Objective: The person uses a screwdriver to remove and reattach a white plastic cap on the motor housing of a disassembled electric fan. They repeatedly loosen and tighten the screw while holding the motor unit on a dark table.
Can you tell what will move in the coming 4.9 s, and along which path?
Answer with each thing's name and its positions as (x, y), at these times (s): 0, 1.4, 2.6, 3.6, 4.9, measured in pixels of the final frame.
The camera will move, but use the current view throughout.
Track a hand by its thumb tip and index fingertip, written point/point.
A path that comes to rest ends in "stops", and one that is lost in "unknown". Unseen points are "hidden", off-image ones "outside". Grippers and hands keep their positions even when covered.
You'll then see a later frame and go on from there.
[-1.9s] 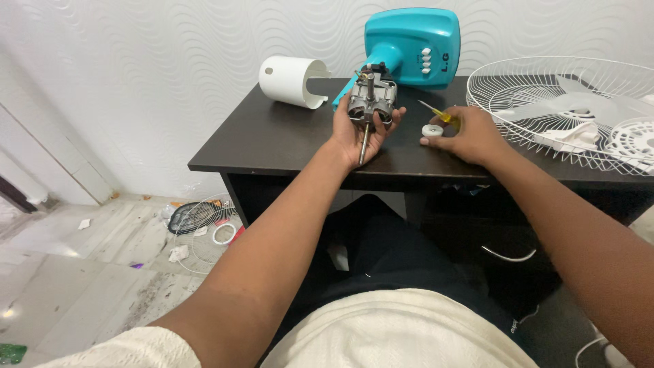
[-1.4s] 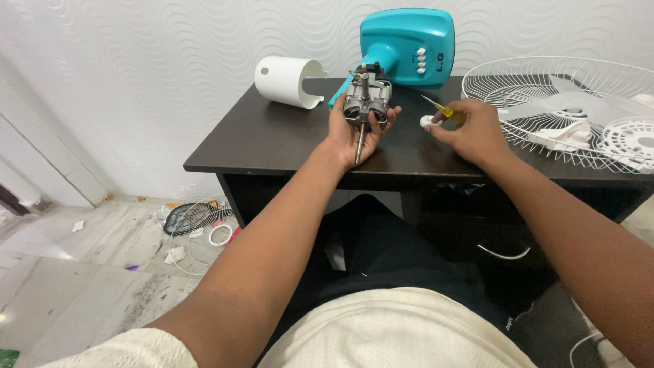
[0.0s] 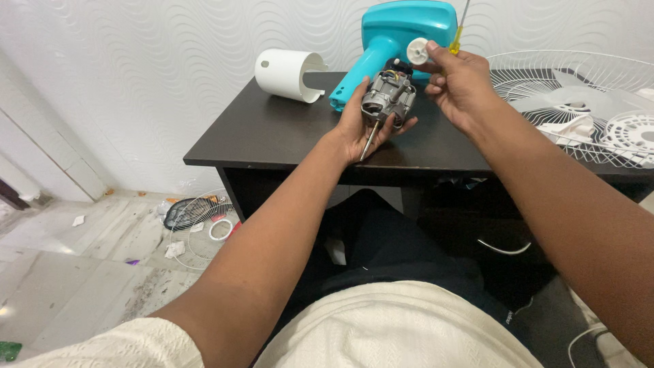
metal fan motor: (389, 96) (397, 94) (402, 110) (387, 108) (387, 108)
yellow screwdriver: (457, 37) (489, 73) (484, 96) (488, 107) (511, 91)
round white plastic cap: (418, 51) (447, 67) (444, 94) (461, 86) (468, 91)
left hand: (365, 76)/(405, 96) (379, 71)/(407, 97) (415, 80)/(395, 107) (453, 86)/(454, 92) (451, 79)/(433, 64)
right hand: (433, 46)/(427, 55) (449, 70)/(450, 75) (447, 98)/(449, 102) (461, 101)/(467, 87) (470, 96)/(469, 97)

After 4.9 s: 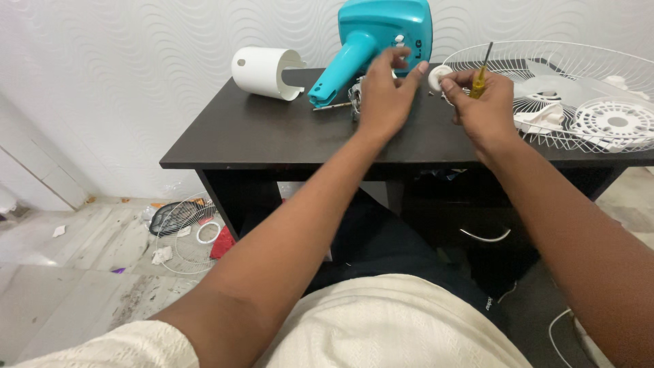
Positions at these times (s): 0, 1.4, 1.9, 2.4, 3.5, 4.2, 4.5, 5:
metal fan motor: (357, 97) (389, 109) (387, 107) (394, 98) stops
yellow screwdriver: (480, 78) (452, 75) (450, 73) (451, 73) (447, 62) (436, 80) (427, 84) (426, 73)
round white plastic cap: (440, 79) (416, 83) stops
left hand: (424, 68)/(406, 53) (386, 73)/(389, 83) (400, 86)/(370, 41) (424, 102)/(403, 80) stops
right hand: (442, 83)/(442, 84) (422, 81)/(423, 84) (422, 82)/(422, 86) (424, 82)/(420, 83) (421, 81)/(423, 72) (421, 95)/(422, 83) (420, 93)/(415, 81) (419, 87)/(424, 72)

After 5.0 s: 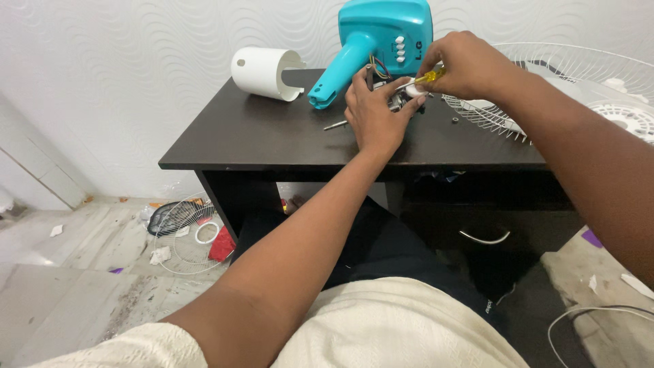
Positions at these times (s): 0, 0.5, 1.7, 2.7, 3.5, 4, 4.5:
yellow screwdriver: (428, 77) (440, 57) (430, 43) (420, 41) (417, 42) stops
right hand: (420, 91)/(426, 76) (453, 65)/(453, 53) (432, 26)/(427, 15) (417, 14)/(425, 6) (419, 16)/outside (415, 15)/(417, 10) (406, 23)/outside

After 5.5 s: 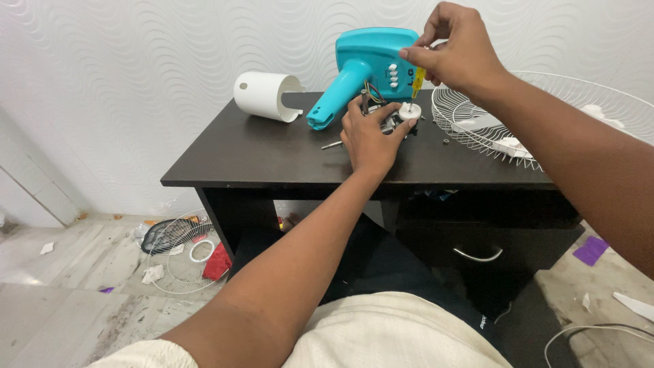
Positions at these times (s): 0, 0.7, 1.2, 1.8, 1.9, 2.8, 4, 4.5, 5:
right hand: (409, 51)/(429, 47) (411, 48)/(416, 38) (396, 63)/(417, 47) (404, 64)/(423, 49) (406, 64)/(423, 47) (395, 67)/(408, 52) (417, 62)/(421, 52) (408, 59)/(422, 42) (408, 63)/(399, 46)

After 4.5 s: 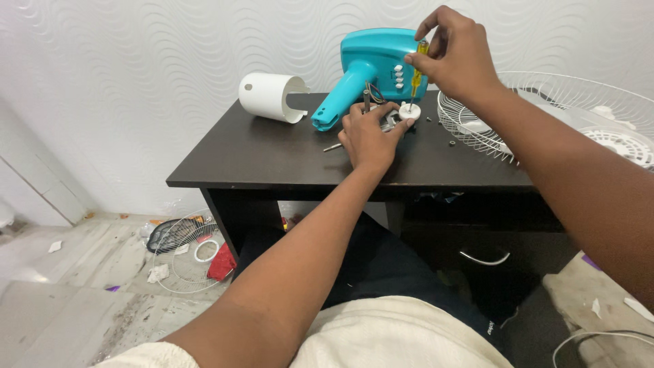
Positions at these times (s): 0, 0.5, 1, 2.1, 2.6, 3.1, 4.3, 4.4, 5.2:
metal fan motor: (389, 121) (388, 122) (386, 122) (387, 121) (386, 122) (387, 123) (376, 137) (375, 137) (321, 139)
yellow screwdriver: (417, 76) (411, 76) (412, 79) (432, 101) (425, 106) (429, 119) (429, 135) (431, 136) (413, 137)
round white plastic cap: (409, 111) (408, 112) (406, 112) (406, 111) (407, 110) (405, 113) (407, 127) (403, 129) (333, 146)
left hand: (411, 124)/(395, 110) (411, 124)/(393, 110) (409, 124)/(390, 109) (408, 129)/(387, 104) (410, 140)/(386, 103) (408, 139)/(386, 103) (377, 128)/(343, 92) (375, 117)/(318, 86) (260, 133)/(294, 118)
right hand: (409, 59)/(423, 41) (409, 63)/(399, 46) (406, 70)/(411, 55) (399, 122)/(411, 103) (398, 124)/(428, 111) (402, 122)/(417, 116) (398, 145)/(410, 121) (398, 152)/(411, 122) (394, 147)/(397, 135)

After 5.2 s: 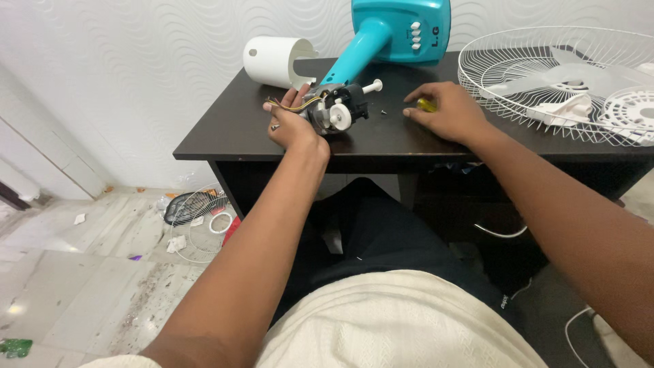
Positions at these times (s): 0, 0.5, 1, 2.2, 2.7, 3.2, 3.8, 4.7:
metal fan motor: (327, 109) (345, 106) (377, 108) (410, 97) stops
yellow screwdriver: (426, 104) (400, 102) (443, 82) (460, 81) (464, 77) (462, 78) (451, 62) (420, 67)
round white plastic cap: (340, 117) (356, 119) (383, 128) hidden hidden hidden hidden hidden
left hand: (262, 104)/(297, 87) (279, 93)/(313, 82) (348, 79)/(347, 82) (405, 115)/(397, 74) (383, 117)/(387, 78) (383, 113)/(379, 76) (381, 114)/(380, 78) (380, 100)/(382, 78)
right hand: (406, 116)/(409, 102) (394, 108)/(403, 101) (435, 81)/(441, 82) (444, 79)/(450, 76) (445, 76)/(448, 73) (438, 77)/(443, 77) (414, 72)/(419, 68) (398, 90)/(403, 80)

